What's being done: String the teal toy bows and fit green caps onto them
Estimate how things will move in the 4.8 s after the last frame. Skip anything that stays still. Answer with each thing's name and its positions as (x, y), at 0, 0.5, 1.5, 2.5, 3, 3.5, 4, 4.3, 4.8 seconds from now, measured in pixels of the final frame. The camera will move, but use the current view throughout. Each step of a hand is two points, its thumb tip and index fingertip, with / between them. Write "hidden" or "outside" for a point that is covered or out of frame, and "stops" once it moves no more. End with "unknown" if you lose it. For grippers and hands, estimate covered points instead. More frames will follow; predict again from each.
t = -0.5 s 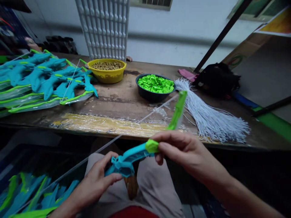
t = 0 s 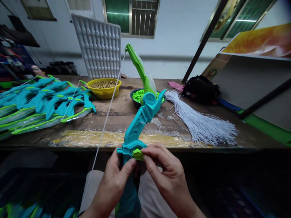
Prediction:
teal toy bow with green limbs: (131, 151) (131, 154) (121, 145) (121, 143) (97, 143) (94, 135) (100, 131) (104, 125) (105, 129)
small green plastic cap: (138, 154) (137, 156) (123, 144) (124, 141) (91, 143) hidden hidden hidden hidden
small green plastic cap: hidden hidden hidden hidden hidden hidden (131, 104) (130, 112) (119, 125)
left hand: (136, 158)/(135, 152) (139, 160)/(136, 151) (123, 143)/(126, 149) (124, 140)/(125, 152) (95, 139)/(107, 145) (74, 137)/(102, 141) (103, 132)/(111, 140) (107, 127)/(114, 134) (108, 131)/(116, 137)
right hand: (145, 157)/(140, 157) (145, 157)/(140, 157) (128, 144)/(126, 138) (125, 143)/(123, 137) (136, 119)/(138, 123) (146, 95)/(148, 94) (129, 102)/(133, 105) (129, 110)/(130, 109) (119, 121)/(118, 122)

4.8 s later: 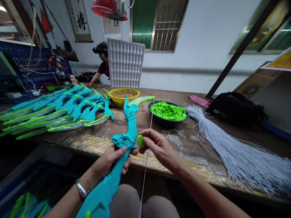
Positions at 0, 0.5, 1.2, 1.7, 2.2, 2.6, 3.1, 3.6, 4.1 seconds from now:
teal toy bow with green limbs: (124, 142) (132, 150) (139, 164) (141, 174) (137, 180) (136, 176) (143, 176) (138, 166) (136, 177)
small green plastic cap: (140, 141) (140, 154) (146, 165) (146, 178) (143, 187) (144, 183) (152, 184) (145, 172) (139, 185)
left hand: (128, 146)/(134, 153) (138, 159)/(137, 159) (148, 174)/(144, 176) (155, 193)/(145, 187) (148, 192)/(140, 192) (150, 190)/(141, 188) (150, 192)/(148, 188) (152, 179)/(144, 185) (151, 192)/(137, 201)
right hand: (141, 138)/(139, 138) (141, 150)/(137, 154) (142, 163)/(137, 164) (148, 183)/(145, 173) (148, 187)/(144, 183) (147, 185)/(147, 189) (156, 192)/(153, 185) (155, 177)/(149, 168) (145, 193)/(143, 163)

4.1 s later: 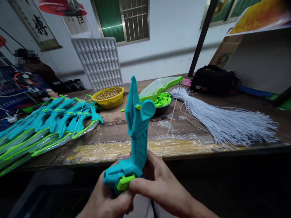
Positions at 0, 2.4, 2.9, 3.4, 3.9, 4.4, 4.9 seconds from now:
teal toy bow with green limbs: hidden outside outside (68, 193) (146, 122) (159, 151) (165, 151)
small green plastic cap: hidden hidden hidden hidden (204, 153) (178, 160) (172, 157)
left hand: (140, 184)/(130, 197) outside outside outside (147, 136)/(151, 133) (173, 160)/(164, 139) (175, 165)/(169, 146)

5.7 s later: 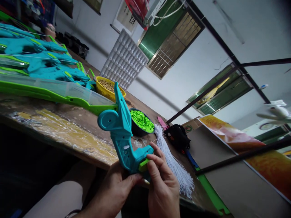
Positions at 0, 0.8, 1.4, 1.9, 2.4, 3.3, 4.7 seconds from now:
teal toy bow with green limbs: (138, 160) (131, 167) (117, 159) (105, 126) (110, 133) (130, 142) (133, 145)
small green plastic cap: (144, 165) (136, 172) (119, 160) (100, 127) hidden hidden hidden
small green plastic cap: hidden hidden hidden hidden (146, 117) (134, 143) (140, 149)
left hand: (141, 171)/(142, 156) (138, 175)/(139, 159) (121, 161)/(123, 153) (105, 127)/(105, 124) (113, 133)/(123, 132) (133, 142)/(132, 157) (140, 141)/(138, 166)
right hand: (151, 160)/(146, 159) (138, 172)/(142, 156) (130, 152)/(131, 151) (140, 120)/(142, 119) (146, 115)/(146, 117) (139, 151)/(134, 146) (143, 151)/(138, 143)

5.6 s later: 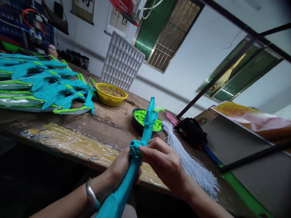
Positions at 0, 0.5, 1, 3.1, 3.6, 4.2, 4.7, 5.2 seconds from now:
teal toy bow with green limbs: (136, 150) (138, 149) (148, 144) outside outside outside outside outside
small green plastic cap: (141, 153) (143, 152) (149, 145) hidden hidden hidden hidden hidden
white bow string: hidden hidden hidden (139, 210) outside (189, 217) (188, 208) outside
left hand: (136, 142)/(142, 162) (155, 164)/(147, 159) (154, 145)/(151, 149) (153, 185)/(154, 191) unknown
right hand: (144, 154)/(138, 150) (152, 161)/(150, 151) (159, 153)/(159, 133) outside outside outside (190, 214)/(178, 198) outside

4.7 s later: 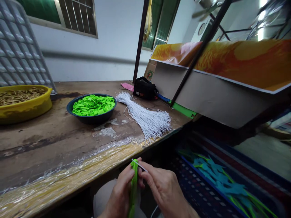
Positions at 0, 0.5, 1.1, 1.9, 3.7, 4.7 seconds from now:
teal toy bow with green limbs: (133, 197) (133, 196) (137, 194) (140, 201) hidden outside
white bow string: (143, 168) (146, 182) (140, 173) (146, 212) outside hidden
left hand: (133, 168)/(140, 163) (141, 171)/(141, 165) (145, 176)/(147, 165) (148, 175)/(150, 166) unknown
right hand: (144, 173)/(135, 165) (145, 179)/(141, 184) (145, 173)/(139, 177) (145, 172)/(141, 177) outside unknown

